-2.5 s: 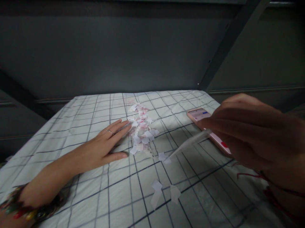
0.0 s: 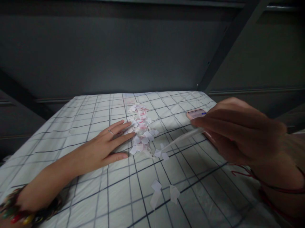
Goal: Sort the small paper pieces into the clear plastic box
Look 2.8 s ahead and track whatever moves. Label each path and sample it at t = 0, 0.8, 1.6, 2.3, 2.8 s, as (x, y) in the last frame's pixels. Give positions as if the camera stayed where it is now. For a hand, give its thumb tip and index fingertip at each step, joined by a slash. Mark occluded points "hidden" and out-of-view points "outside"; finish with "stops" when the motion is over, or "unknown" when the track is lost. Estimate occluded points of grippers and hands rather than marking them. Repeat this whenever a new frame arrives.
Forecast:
white slotted plastic scraper: (183, 139) (181, 136) (178, 143) (187, 147) (178, 147)
left hand: (126, 154)/(137, 135) (127, 154)/(137, 135) (127, 155)/(137, 135) (150, 197)/(162, 171) (144, 183)/(152, 163)
right hand: (209, 124)/(194, 126) (206, 124)/(191, 126) (205, 129)/(190, 133) (214, 131)/(198, 139) (206, 130)/(193, 133)

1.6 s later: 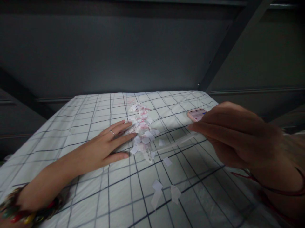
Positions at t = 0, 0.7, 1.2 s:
white slotted plastic scraper: (178, 143) (188, 147) (179, 147)
left hand: (128, 155)/(137, 135) (150, 197)/(162, 171) (144, 183)/(152, 163)
right hand: (206, 129)/(190, 133) (216, 131)/(199, 139) (207, 131)/(194, 134)

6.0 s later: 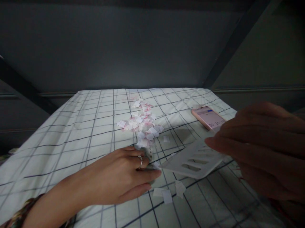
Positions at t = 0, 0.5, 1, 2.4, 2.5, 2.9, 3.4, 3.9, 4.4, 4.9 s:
white slotted plastic scraper: hidden hidden hidden (194, 127) (192, 131) (196, 135) (194, 134) (203, 140) (198, 129) (196, 136)
left hand: (151, 184)/(154, 181) (152, 181)/(156, 182) (154, 166)/(156, 164) (147, 147)/(152, 144) (149, 146)/(153, 141) (155, 148)/(160, 145) (155, 145)/(157, 150) (153, 142)/(155, 151) (151, 141)/(154, 144) (143, 129)/(138, 132)

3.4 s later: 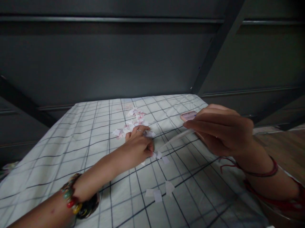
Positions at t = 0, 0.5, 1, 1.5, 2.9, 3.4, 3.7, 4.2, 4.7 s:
white slotted plastic scraper: (176, 139) (180, 143) (177, 134) (178, 140) (169, 134) (172, 140) (171, 138) (181, 141) (174, 135)
left hand: (149, 150)/(151, 155) (146, 148)/(148, 155) (144, 147)/(147, 149) (136, 137)/(132, 139) (135, 145)/(138, 148) stops
right hand: (196, 127)/(184, 129) (205, 127)/(182, 130) (202, 125)/(181, 124) (203, 128)/(185, 134) (195, 126)/(181, 129) (198, 129)/(185, 132) (198, 126)/(185, 130) (199, 127)/(186, 131) (199, 123)/(186, 128)

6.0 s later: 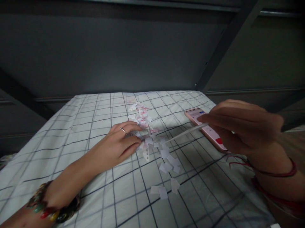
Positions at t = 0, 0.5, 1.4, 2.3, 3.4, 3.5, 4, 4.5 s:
white slotted plastic scraper: (186, 132) (193, 141) (200, 139) (210, 148) (201, 139) (204, 147) (208, 151) (188, 145)
bunch of small white paper scraps: (166, 161) (167, 164) (172, 172) stops
left hand: (139, 142)/(141, 145) (138, 141)/(142, 144) (135, 138)/(138, 142) (144, 153)/(153, 149) (151, 162)/(158, 148) (151, 162)/(158, 149) (148, 161)/(155, 148) (142, 161)/(152, 140)
right hand: (211, 121)/(197, 127) (230, 127)/(209, 132) (231, 128)/(209, 127) (237, 140)/(219, 141) (237, 135)/(217, 132) (243, 139)/(221, 137) (243, 144)/(220, 144) (233, 144)/(210, 142)

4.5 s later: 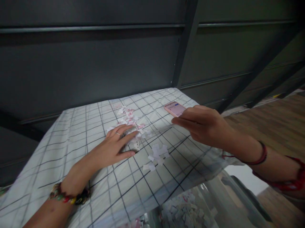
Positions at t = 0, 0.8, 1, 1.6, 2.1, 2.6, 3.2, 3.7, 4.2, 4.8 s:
white slotted plastic scraper: (161, 129) (170, 131) (168, 129) (169, 133) (154, 157) (159, 152) (197, 140) (171, 159) (194, 192) (173, 147)
bunch of small white paper scraps: (158, 155) (158, 155) (158, 155) (158, 155) (156, 162) (160, 164) (168, 166) (168, 181) (184, 211) outside
left hand: (134, 152)/(139, 134) (135, 151)/(139, 135) (134, 151)/(138, 135) (135, 154)/(139, 136) (131, 146)/(134, 123) (137, 165)/(137, 127) (137, 164)/(138, 129) (135, 169)/(139, 130) (137, 170)/(141, 131) (134, 156)/(135, 125)
right hand: (184, 121)/(174, 124) (197, 123)/(185, 127) (190, 120)/(180, 123) (194, 124)/(180, 130) (176, 145)/(167, 151) (183, 135)/(174, 144) (226, 133)/(206, 135) (205, 155)/(184, 156) (226, 183)/(204, 181) (199, 135)/(182, 136)

